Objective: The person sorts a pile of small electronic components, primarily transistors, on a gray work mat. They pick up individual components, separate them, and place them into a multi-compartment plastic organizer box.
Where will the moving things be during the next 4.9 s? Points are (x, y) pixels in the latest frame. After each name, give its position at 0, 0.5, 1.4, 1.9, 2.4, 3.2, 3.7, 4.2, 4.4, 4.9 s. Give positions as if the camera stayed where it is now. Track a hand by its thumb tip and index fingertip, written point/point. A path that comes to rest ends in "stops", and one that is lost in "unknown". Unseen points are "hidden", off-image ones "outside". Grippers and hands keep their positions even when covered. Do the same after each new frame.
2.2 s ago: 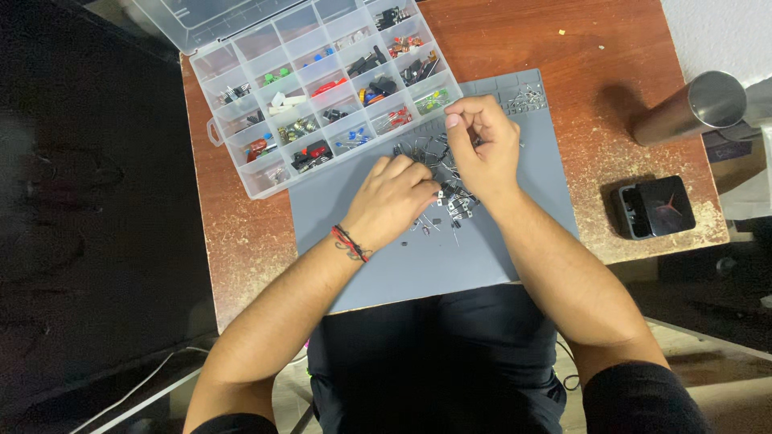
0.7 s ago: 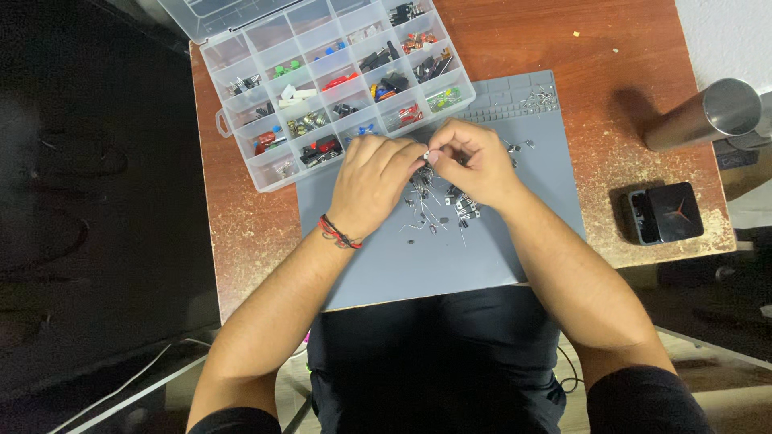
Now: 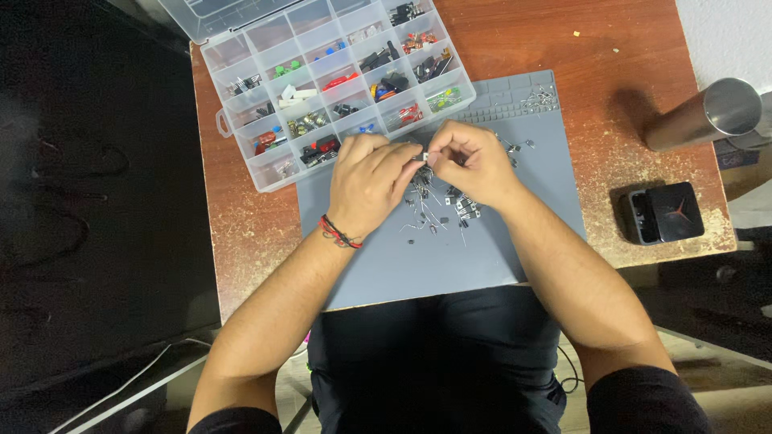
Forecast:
right hand: (429, 157)/(429, 160) (426, 154)/(428, 148) (424, 150)/(424, 146) (423, 152)/(422, 149) (426, 154)/(427, 147) (427, 154)/(429, 152) (425, 151)/(423, 151) (427, 148)/(423, 149) (426, 151)/(423, 151) (430, 144)/(424, 143)

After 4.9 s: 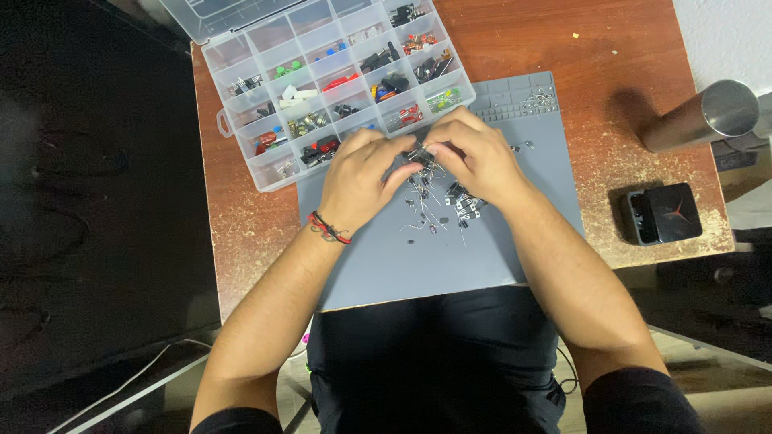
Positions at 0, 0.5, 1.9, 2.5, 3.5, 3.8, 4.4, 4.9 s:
left hand: (419, 164)/(415, 139) (412, 157)/(416, 147) (411, 154)/(412, 153) (402, 154)/(412, 153) (413, 163)/(413, 160) (408, 157)/(407, 151) (400, 152)/(404, 144) (406, 159)/(411, 153)

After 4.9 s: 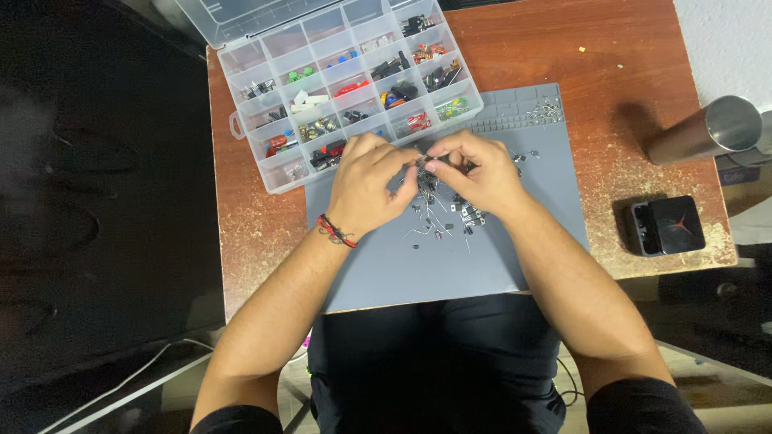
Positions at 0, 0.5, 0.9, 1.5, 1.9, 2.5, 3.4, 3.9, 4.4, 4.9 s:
left hand: (414, 165)/(419, 160) (418, 164)/(423, 163) (422, 166)/(428, 164) (232, 94)/(237, 82) (274, 107)/(281, 86) (413, 163)/(418, 162) (415, 161)/(414, 161) (413, 163)/(414, 163) stops
right hand: (432, 164)/(433, 153) (441, 151)/(426, 148) (428, 169)/(419, 154) (427, 161)/(422, 152) (430, 156)/(426, 148) (430, 165)/(428, 159) stops

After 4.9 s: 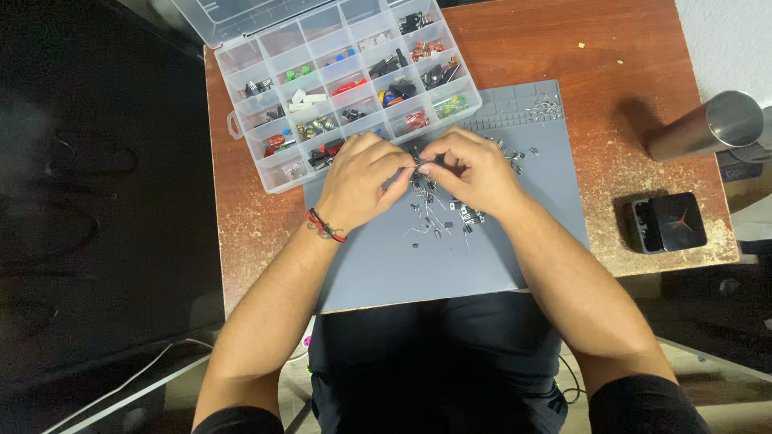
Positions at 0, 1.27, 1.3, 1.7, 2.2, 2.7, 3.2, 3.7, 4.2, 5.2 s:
right hand: (425, 163)/(425, 157) (423, 179)/(424, 174) (423, 178)/(424, 174) (424, 166)/(423, 156) (423, 165)/(424, 156) (424, 165)/(422, 162) (422, 168)/(419, 167) (422, 168)/(421, 167) (425, 163)/(423, 160) (423, 167)/(423, 158)

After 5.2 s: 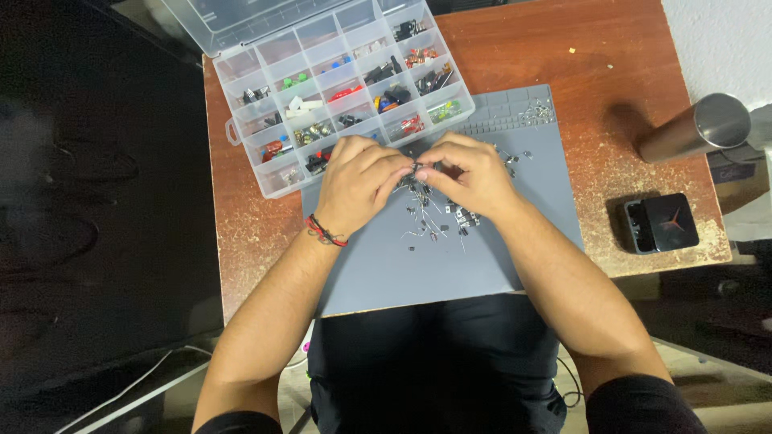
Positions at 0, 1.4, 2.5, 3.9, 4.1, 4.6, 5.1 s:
small black transistors with metal tabs: (417, 166) (415, 166) (415, 167) (245, 97) (253, 95) hidden hidden
left hand: (406, 166)/(410, 163) (408, 167)/(409, 166) (408, 168)/(407, 167) (222, 104)/(243, 94) (216, 102)/(246, 88) (377, 172)/(382, 180) (461, 212)/(455, 190)
right hand: (418, 171)/(418, 163) (421, 165)/(417, 162) (421, 165)/(419, 162) (427, 157)/(428, 155) (433, 151)/(435, 150) (454, 133)/(455, 134) (473, 120)/(475, 121)

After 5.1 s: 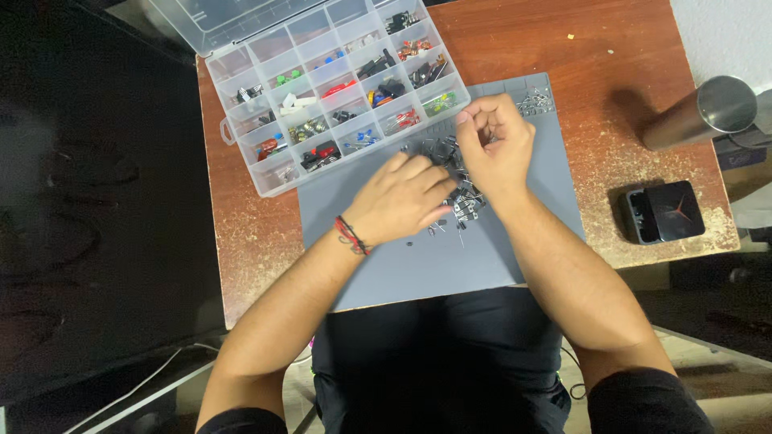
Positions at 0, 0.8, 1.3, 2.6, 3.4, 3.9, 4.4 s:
small black transistor with metal tab: (457, 195) (455, 197) (453, 192) (445, 174) (421, 146) (415, 149) (416, 154)
left hand: (456, 206)/(450, 184) (456, 204)/(453, 184) (453, 196)/(445, 191) (434, 177)/(440, 174) (409, 151)/(421, 145) (410, 152)/(418, 145) (415, 158)/(419, 148)
right hand: (466, 112)/(467, 113) (462, 114)/(465, 114) (461, 115)/(464, 116) (455, 121)/(453, 120) (418, 150)/(418, 137) (421, 149)/(419, 146) (419, 152)/(420, 146)

